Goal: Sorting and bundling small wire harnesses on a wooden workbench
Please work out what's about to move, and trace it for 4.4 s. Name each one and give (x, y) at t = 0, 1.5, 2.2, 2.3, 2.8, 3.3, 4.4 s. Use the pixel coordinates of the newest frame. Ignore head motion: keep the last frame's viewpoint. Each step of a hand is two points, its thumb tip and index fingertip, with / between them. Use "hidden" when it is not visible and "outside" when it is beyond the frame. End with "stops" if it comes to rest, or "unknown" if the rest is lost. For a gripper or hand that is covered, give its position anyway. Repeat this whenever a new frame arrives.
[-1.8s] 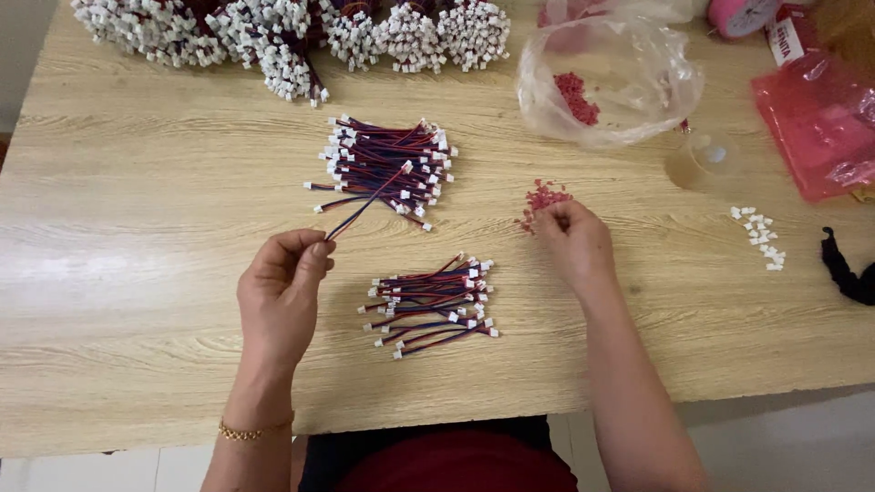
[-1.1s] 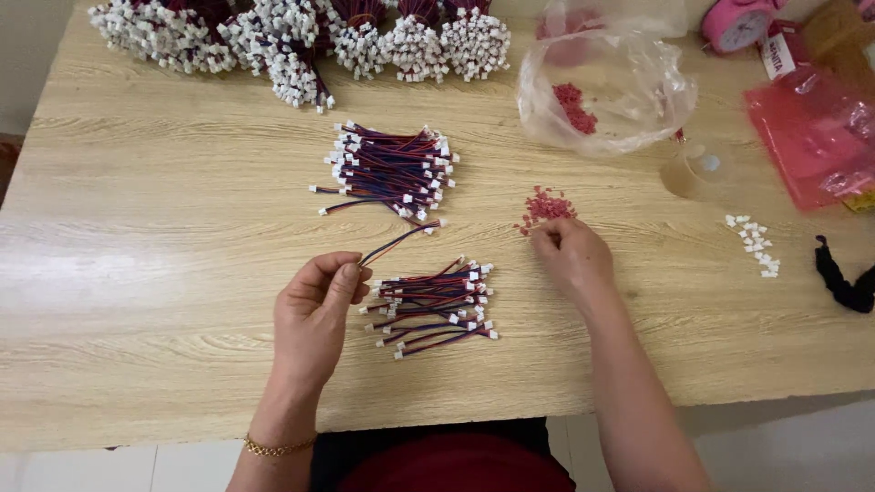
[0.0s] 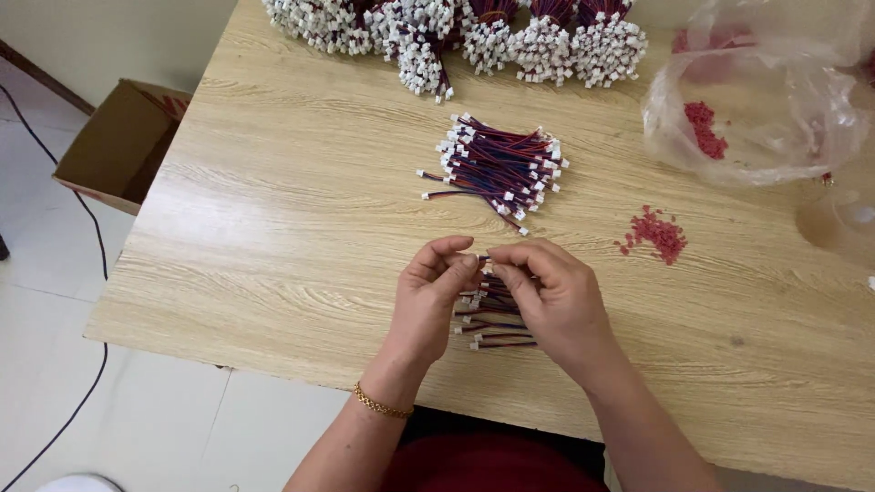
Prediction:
red and blue wire harness: (489, 262) (496, 274) (514, 267) (514, 267) (514, 267) (514, 267) hidden
red and blue wire harness: (458, 193) (458, 193) (458, 193) (458, 193) (461, 193) (501, 236) (500, 252)
left hand: (471, 258)/(468, 243) (492, 277)/(494, 256) (429, 217)/(423, 202) (435, 211)/(426, 195) (429, 203)/(423, 198) (477, 240)/(477, 229) (482, 249)/(484, 238)
right hand: (497, 264)/(490, 253) (501, 278)/(496, 263) (617, 249)/(624, 243) (616, 248)/(624, 241) (622, 228)/(630, 237) (531, 253)/(525, 242) (508, 267)/(506, 256)

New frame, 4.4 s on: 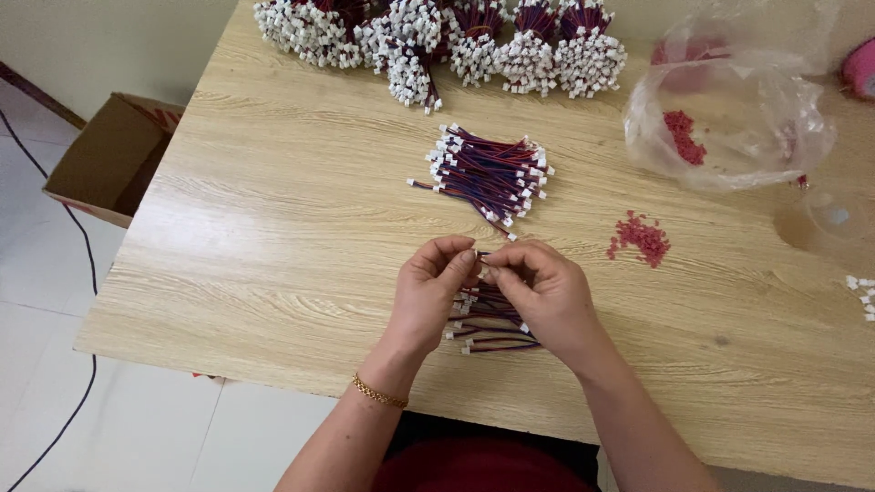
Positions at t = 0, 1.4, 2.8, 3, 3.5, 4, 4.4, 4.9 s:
red and blue wire harness: (487, 257) (481, 261) (512, 277) (512, 277) hidden hidden hidden hidden
red and blue wire harness: hidden hidden (458, 195) (458, 202) (493, 253) (504, 258) (491, 255) (484, 260)
left hand: (469, 254)/(471, 243) (475, 268)/(472, 249) (437, 203)/(432, 197) (437, 213)/(436, 207) (456, 252)/(459, 238) (469, 254)/(475, 242) (463, 253)/(470, 242) (472, 263)/(470, 249)
right hand: (493, 271)/(492, 260) (483, 271)/(481, 261) (617, 270)/(622, 260) (613, 258)/(621, 258) (626, 261)/(636, 260) (539, 254)/(542, 237) (499, 269)/(496, 255) (483, 263)/(482, 256)

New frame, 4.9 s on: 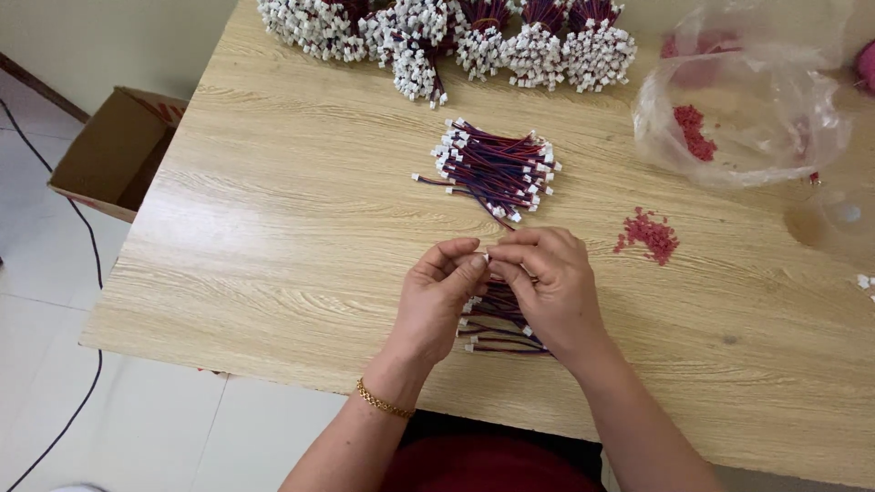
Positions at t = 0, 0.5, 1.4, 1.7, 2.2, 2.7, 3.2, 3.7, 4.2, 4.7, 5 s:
red and blue wire harness: (489, 257) (488, 265) (482, 265) (506, 273) (506, 273) (506, 273) (506, 273) (506, 273) (506, 273) hidden hidden
red and blue wire harness: hidden hidden hidden (479, 196) (485, 199) (496, 221) (514, 243) (515, 246) (520, 246) (512, 250) (511, 264)
left hand: (477, 260)/(475, 246) (479, 265)/(475, 249) (483, 273)/(483, 252) (446, 204)/(447, 190) (454, 200)/(452, 191) (449, 241)/(442, 232) (464, 254)/(456, 244) (465, 256)/(459, 247) (469, 257)/(462, 248) (464, 252)/(460, 247) (461, 245)/(463, 242)
right hand: (490, 261)/(488, 253) (488, 267)/(489, 259) (490, 274)/(484, 264) (517, 262)/(508, 251) (632, 269)/(633, 256) (631, 277)/(633, 268) (635, 261)/(638, 259) (633, 255)/(639, 257) (595, 260)/(599, 256) (600, 255)/(605, 254) (563, 264)/(572, 248)

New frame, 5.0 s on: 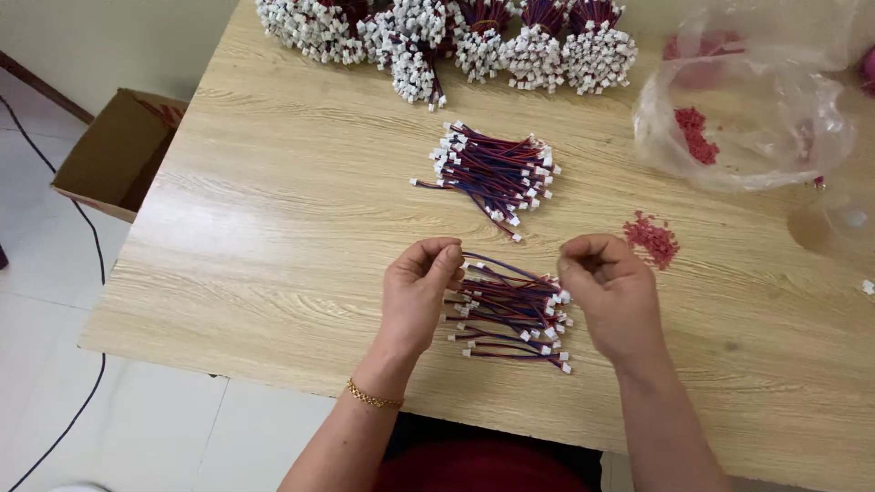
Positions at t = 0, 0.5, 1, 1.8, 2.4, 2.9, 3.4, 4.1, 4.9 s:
red and blue wire harness: (506, 268) (483, 253) (492, 264) (497, 269) hidden hidden hidden hidden hidden
small bunch of wire harnesses: (509, 316) (509, 316) (509, 316) (509, 316) (518, 318) (280, 196) (268, 201) stops
red and blue wire harness: hidden hidden hidden hidden hidden hidden (463, 188) (490, 199) (504, 250)
left hand: (455, 249)/(458, 245) (462, 248)/(455, 238) (472, 259)/(468, 244) (493, 263)/(489, 244) (488, 327)/(500, 295) (274, 222)/(254, 196) (440, 193)/(434, 178) (473, 211)/(458, 212) (489, 250)/(492, 240)
right hand: (558, 268)/(567, 252) (493, 268)/(487, 258) (491, 270)/(486, 255) (498, 272)/(493, 256) (551, 260)/(548, 249) (658, 270)/(656, 259) (624, 274)/(620, 262) (568, 235)/(568, 220) (514, 253)/(512, 253)

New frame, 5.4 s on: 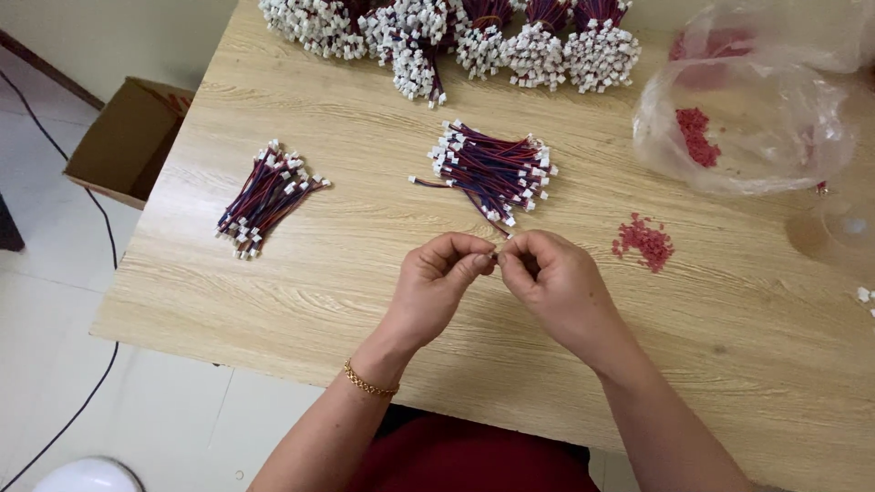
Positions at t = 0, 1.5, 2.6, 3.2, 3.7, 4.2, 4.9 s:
red and blue wire harness: (496, 254) (518, 250) (478, 278) (485, 288) (495, 289) stops
left hand: (487, 255)/(490, 245) (458, 258)/(462, 245) (468, 278)/(464, 253) (478, 289)/(474, 262) (444, 207)/(444, 196) (460, 193)/(458, 193) (448, 239)/(451, 232)
right hand: (503, 259)/(504, 260) (604, 268)/(610, 255) (472, 281)/(471, 274) (487, 295)/(482, 284) (511, 288)/(502, 277) (645, 276)/(647, 262) (616, 268)/(618, 259)

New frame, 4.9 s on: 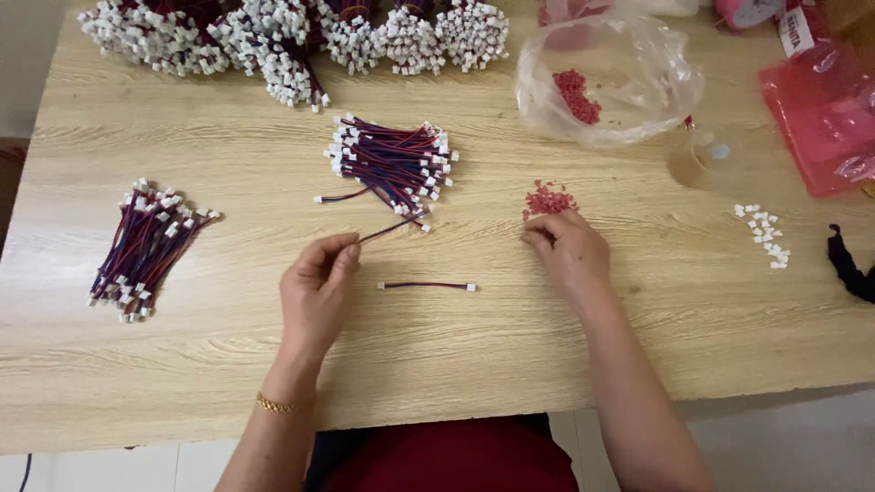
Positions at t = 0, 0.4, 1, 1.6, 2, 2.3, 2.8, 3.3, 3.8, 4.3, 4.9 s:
red and blue wire harness: (390, 228) (411, 243) (407, 261) (401, 266) (403, 271) (403, 274) (398, 279) (428, 282) stops
red and blue wire harness: (399, 209) (399, 209) (399, 209) (399, 209) (399, 209) (399, 209) (399, 209) (399, 209) (414, 215) (407, 231) (398, 251)
left hand: (352, 247)/(355, 240) (365, 269)/(367, 258) (383, 268)/(384, 258) (383, 273)/(373, 253) (388, 276)/(378, 255) (391, 277)/(382, 254) (395, 288)/(390, 265) (365, 190)/(375, 187) (421, 224)/(420, 223) (424, 231)/(427, 227) (336, 244)/(337, 222)
right hand: (526, 237)/(526, 228) (533, 222)/(532, 227) (409, 268)/(407, 261) (389, 273)/(388, 268) (394, 281)/(393, 269) (394, 282)/(393, 274) (400, 292)/(390, 285) (457, 271)/(443, 263) (509, 266)/(501, 256) (537, 238)/(535, 227) (530, 224)/(535, 218)

